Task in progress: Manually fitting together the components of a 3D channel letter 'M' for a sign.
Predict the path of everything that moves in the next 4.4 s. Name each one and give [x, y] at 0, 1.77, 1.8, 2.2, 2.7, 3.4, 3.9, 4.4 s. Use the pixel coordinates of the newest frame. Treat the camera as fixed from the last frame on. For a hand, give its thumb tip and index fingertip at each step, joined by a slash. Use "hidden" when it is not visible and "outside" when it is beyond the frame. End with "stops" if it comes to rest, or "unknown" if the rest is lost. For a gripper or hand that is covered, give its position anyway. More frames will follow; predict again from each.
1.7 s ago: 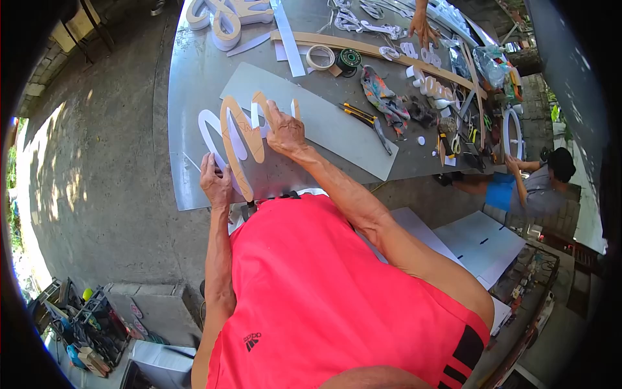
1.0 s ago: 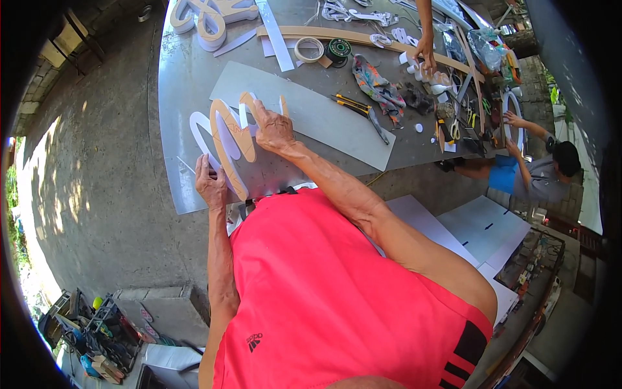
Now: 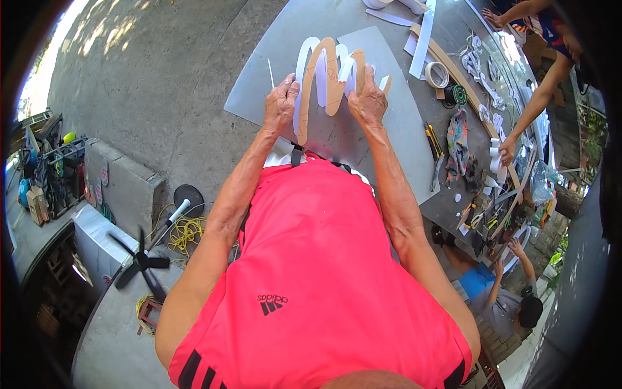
tan-faced 3D letter M with white sides: [333, 81] [299, 96] [299, 96] [301, 96] [303, 98] [308, 91] [310, 82] [311, 83]
left hand: [298, 85]/[292, 77] [278, 94]/[271, 81] [277, 94]/[270, 82] [278, 104]/[267, 89] [267, 119]/[260, 107] [260, 136]/[263, 132] [261, 122]/[257, 120] [262, 120]/[259, 120]
right hand: [356, 90]/[369, 65] [326, 101]/[336, 81] [326, 101]/[336, 82] [362, 93]/[363, 84] [359, 97]/[362, 88] [364, 93]/[363, 87] stops

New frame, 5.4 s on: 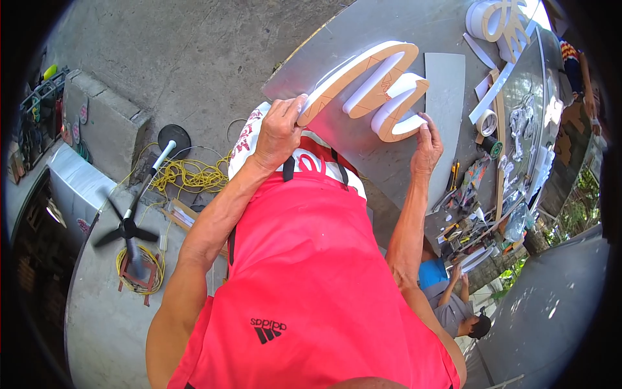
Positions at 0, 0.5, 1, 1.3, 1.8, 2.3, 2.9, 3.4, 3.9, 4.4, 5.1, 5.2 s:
tan-faced 3D letter M with white sides: [379, 86] [389, 72] [388, 74] [387, 75] [384, 71] [383, 69] [367, 74] [358, 81] [364, 81] [384, 78] stops
left hand: [296, 122]/[305, 97] [302, 90]/[312, 70] [306, 95]/[305, 75] [306, 90]/[306, 73] [304, 89]/[307, 70] [302, 85]/[296, 69] [287, 98]/[279, 78] [279, 106]/[274, 87] [288, 105]/[271, 88] [301, 96]/[286, 82] [317, 91]/[295, 71] [318, 91]/[295, 69]
right hand: [425, 124]/[424, 114] [428, 116]/[428, 107] [426, 120]/[427, 111] [426, 119]/[426, 111] [422, 119]/[424, 111] [425, 120]/[424, 109] [412, 123]/[416, 115] [413, 126]/[414, 118] [415, 127]/[415, 119] [427, 124]/[424, 115] stops

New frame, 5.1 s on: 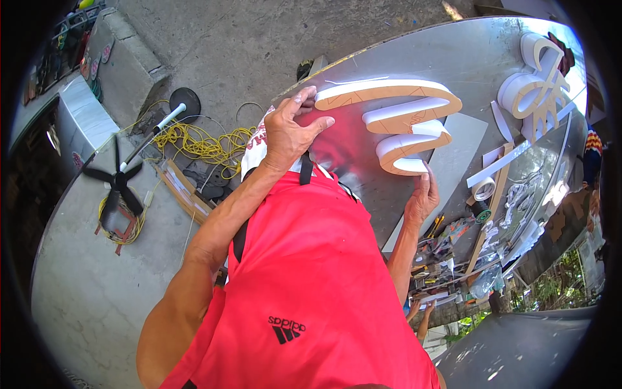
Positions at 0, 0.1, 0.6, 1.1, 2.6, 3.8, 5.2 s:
tan-faced 3D letter M with white sides: [403, 120] [404, 119] [403, 121] [417, 124] [378, 115] [373, 104] [375, 109]
left hand: [329, 118]/[314, 90] [330, 118]/[315, 89] [328, 119]/[318, 92] [313, 114]/[307, 95] [296, 102]/[290, 90] stops
right hand: [427, 175]/[427, 164] [425, 175]/[426, 165] [425, 176]/[427, 166] [430, 177]/[431, 166] [410, 175]/[415, 168] stops

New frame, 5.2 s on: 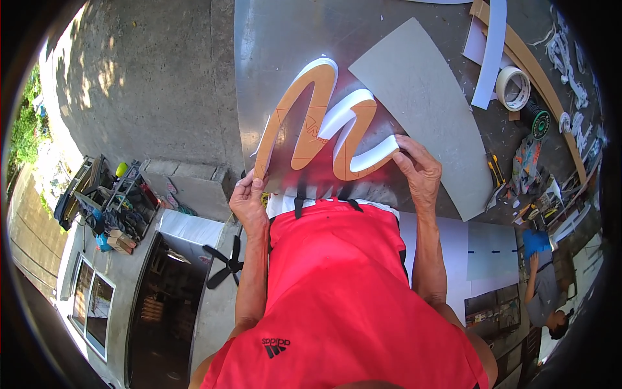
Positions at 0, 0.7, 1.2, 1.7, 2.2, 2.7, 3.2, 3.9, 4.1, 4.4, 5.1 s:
tan-faced 3D letter M with white sides: [314, 127] [320, 133] [325, 131] [313, 129] [321, 125] [312, 114] [315, 114] [318, 105] [315, 102] [319, 108] [323, 108]
left hand: [258, 178]/[254, 170] [268, 182]/[261, 174] [272, 183]/[263, 171] [262, 169]/[245, 152] [294, 109]/[289, 82] [287, 102]/[282, 76] [288, 95]/[279, 68] [285, 84]/[267, 56] [287, 80]/[269, 51] [293, 80]/[277, 52] [294, 87]/[287, 61]
right hand: [396, 156]/[399, 140] [341, 89]/[343, 67] [349, 85]/[346, 59] [349, 83]/[350, 58] [379, 73]/[375, 55] [402, 158]/[407, 146] [375, 151]/[383, 136] [389, 136]/[396, 117] [403, 127]/[403, 107] [393, 144]/[403, 117] [376, 143]/[401, 116]

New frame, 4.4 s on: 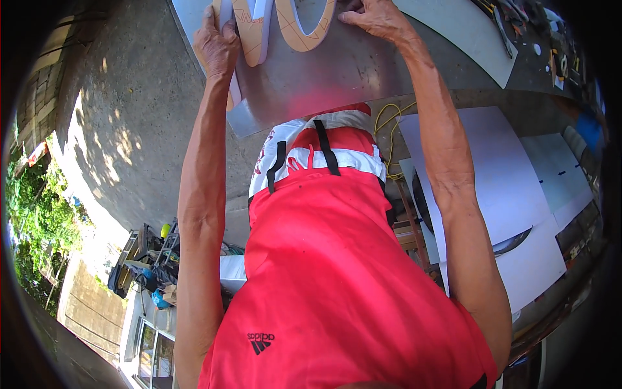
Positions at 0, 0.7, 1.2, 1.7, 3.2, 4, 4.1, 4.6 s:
left hand: [230, 19]/[209, 8] [231, 20]/[215, 6] [231, 27]/[216, 10] [231, 30]/[214, 11] [230, 34]/[214, 14] [233, 33]/[216, 16] stops
right hand: [344, 13]/outside [323, 18]/outside [332, 4]/[350, 1] [335, 9]/[348, 3] [342, 15]/[342, 6] [298, 6]/outside stops

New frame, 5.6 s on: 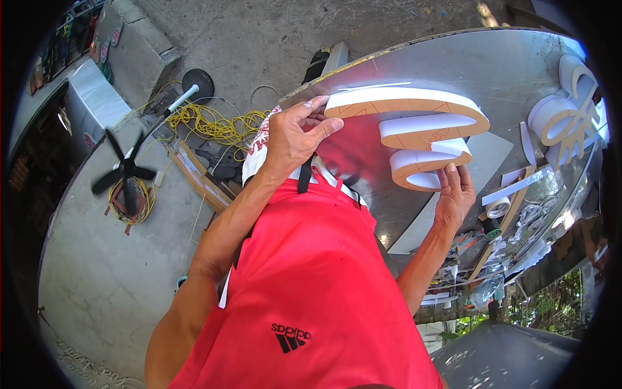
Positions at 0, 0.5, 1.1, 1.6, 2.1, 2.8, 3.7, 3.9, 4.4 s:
tan-faced 3D letter M with white sides: [423, 128] [423, 129] [425, 130] [411, 100] [417, 94] [425, 105] stops
left hand: [337, 125]/[327, 98] [344, 78]/[330, 53] [392, 72]/[387, 23] [371, 10]/[360, 9] [396, 5]/outside [430, 84]/[440, 59] [413, 73]/[442, 64] stops
right hand: [451, 166]/[457, 156] [449, 161]/[453, 153] [447, 161]/[451, 150] [431, 128]/[436, 123] [436, 123]/[442, 118] [441, 132]/[445, 126] stops

